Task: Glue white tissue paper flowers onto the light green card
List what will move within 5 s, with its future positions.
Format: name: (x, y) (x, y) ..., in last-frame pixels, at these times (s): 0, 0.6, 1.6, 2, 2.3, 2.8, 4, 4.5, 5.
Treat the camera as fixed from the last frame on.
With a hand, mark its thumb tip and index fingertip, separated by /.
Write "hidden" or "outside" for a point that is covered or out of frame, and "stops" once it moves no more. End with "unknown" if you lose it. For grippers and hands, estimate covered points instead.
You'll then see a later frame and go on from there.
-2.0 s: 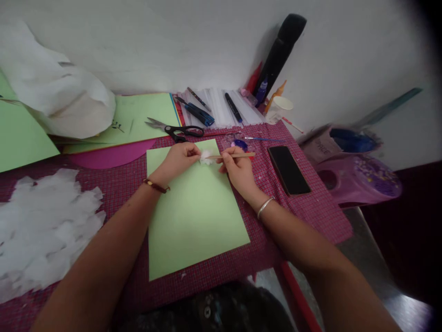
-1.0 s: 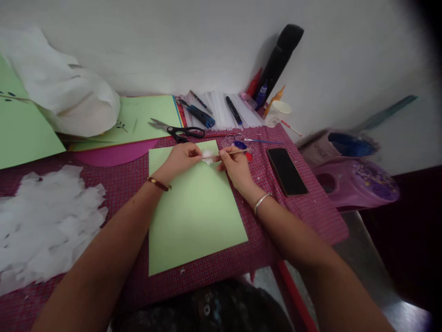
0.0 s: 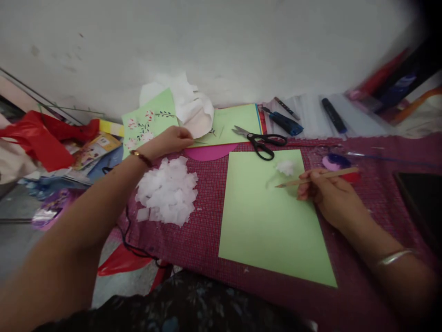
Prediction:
wooden stick: (317, 178) (328, 174) (320, 167) (328, 165) (329, 171) (313, 174) (318, 178) stops
white tissue paper square: hidden (193, 150) (273, 170) (286, 168) (285, 166) hidden hidden hidden hidden
left hand: (193, 146)/(193, 150) (195, 149)/(191, 152) (273, 170)/(269, 172) (280, 170)/(278, 171) (279, 167)/(277, 168) (276, 155)/(271, 158) (204, 164)/(205, 166) (195, 177)/(191, 177) unknown
right hand: (308, 172)/(303, 178) (319, 167)/(314, 172) (316, 162)/(307, 164) (325, 160)/(316, 162) (319, 165)/(312, 170) (305, 172)/(296, 173) (307, 175)/(302, 178) (306, 175)/(301, 178) (309, 172)/(304, 177)

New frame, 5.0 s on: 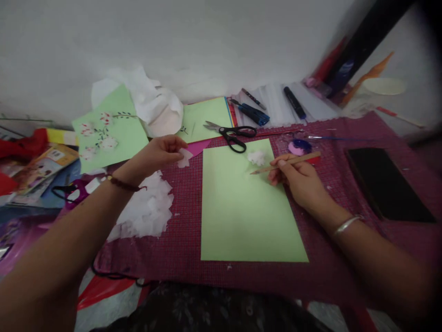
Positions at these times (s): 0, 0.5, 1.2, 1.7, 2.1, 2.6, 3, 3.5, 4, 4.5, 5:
wooden stick: (287, 163) (299, 157) (305, 156) (325, 148) (296, 156) (297, 154) (297, 155) (297, 155) (298, 154) (313, 151) (287, 165)
white tissue paper square: hidden hidden (258, 182) (236, 184) (239, 163) (246, 164) (244, 165) (259, 161) stops
right hand: (277, 161)/(273, 166) (290, 149)/(287, 159) (298, 147)/(292, 158) (325, 140)/(312, 150) (289, 151)/(284, 158) (291, 149)/(285, 154) (290, 149)/(285, 155) (292, 148)/(285, 155) (292, 148)/(286, 155) (306, 144)/(297, 151) (276, 163)/(268, 166)

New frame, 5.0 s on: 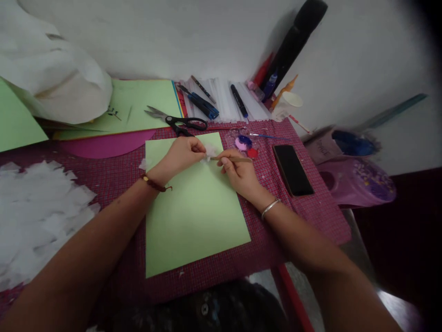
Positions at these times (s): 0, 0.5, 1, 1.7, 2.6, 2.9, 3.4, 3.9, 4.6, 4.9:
wooden stick: (232, 160) (221, 168) (243, 155) (234, 156) (238, 157) (238, 155) (239, 152) (239, 152) (231, 158) (229, 159)
white tissue paper square: (142, 164) (142, 164) (142, 164) (142, 164) (142, 163) (168, 139) (196, 149) (207, 150) stops
left hand: (204, 154)/(204, 153) (194, 143)/(194, 143) (194, 146)/(195, 145) (149, 112)/(145, 112) (145, 165)/(140, 165) (170, 143)/(162, 142) (199, 146)/(196, 147) (203, 157)/(202, 152) (202, 153)/(203, 147) (202, 150)/(203, 144)
right hand: (223, 158)/(216, 161) (218, 174)/(211, 176) (236, 155)/(230, 158) (230, 154)/(226, 157) (233, 151)/(229, 158) (231, 149)/(227, 155) (233, 148)/(229, 151) (232, 149)/(228, 152) (223, 158)/(217, 160) (222, 159)/(216, 159)

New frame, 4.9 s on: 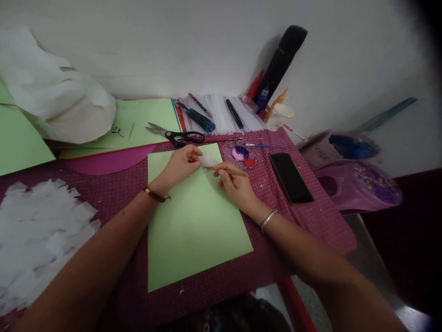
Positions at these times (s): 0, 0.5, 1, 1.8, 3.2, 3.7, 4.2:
wooden stick: (227, 171) (219, 176) (237, 167) (229, 165) (230, 171) (230, 170) (234, 169)
left hand: (200, 162)/(201, 156) (198, 155)/(196, 156) (199, 158)/(197, 158) (199, 160)/(198, 159) outside (3, 194)/outside unknown
right hand: (220, 171)/(214, 171) (217, 177)/(205, 176) (230, 167)/(223, 170) (222, 163)/(217, 166) (219, 171)/(219, 175) (221, 169)/(219, 174) (227, 163)/(225, 171)

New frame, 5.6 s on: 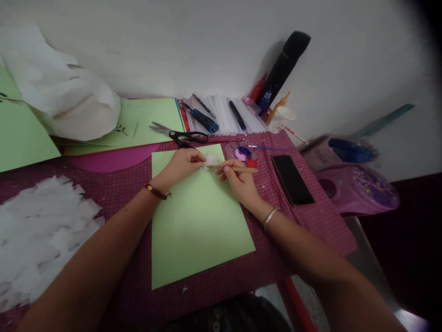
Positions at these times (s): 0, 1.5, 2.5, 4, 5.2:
wooden stick: (234, 169) (237, 169) (238, 169) (239, 166) (243, 167)
white tissue paper square: hidden hidden hidden (191, 164) (209, 162)
left hand: (203, 164)/(204, 163) (149, 163)/(147, 169) (43, 188)/(47, 187) (193, 161)/(191, 162) (204, 165)/(203, 164)
right hand: (224, 166)/(221, 169) (228, 168)/(226, 172) (227, 169)/(224, 172) (229, 162)/(227, 166) (234, 161)/(230, 165)

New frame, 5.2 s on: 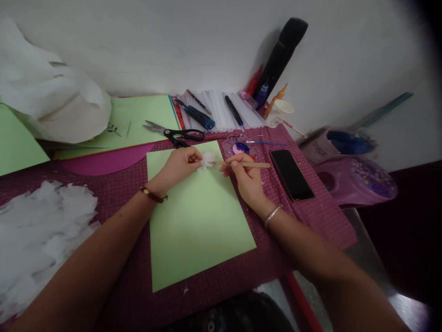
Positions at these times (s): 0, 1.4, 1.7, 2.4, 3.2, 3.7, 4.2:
wooden stick: (241, 164) (241, 166) (237, 167) (236, 167) (239, 166) (228, 163) (231, 165)
white tissue paper square: hidden hidden hidden hidden (164, 157) (183, 161) (183, 162)
left hand: (201, 164)/(200, 163) (169, 165)/(169, 171) (45, 188)/(46, 195) (37, 188)/(35, 192) (163, 152)/(156, 155) (184, 158)/(178, 156) (183, 162)/(181, 159)
right hand: (231, 159)/(228, 163) (227, 165)/(226, 168) (223, 166)/(221, 172) (223, 166)/(221, 172) (227, 162)/(226, 168) (220, 161)/(218, 164) (221, 164)/(221, 167)

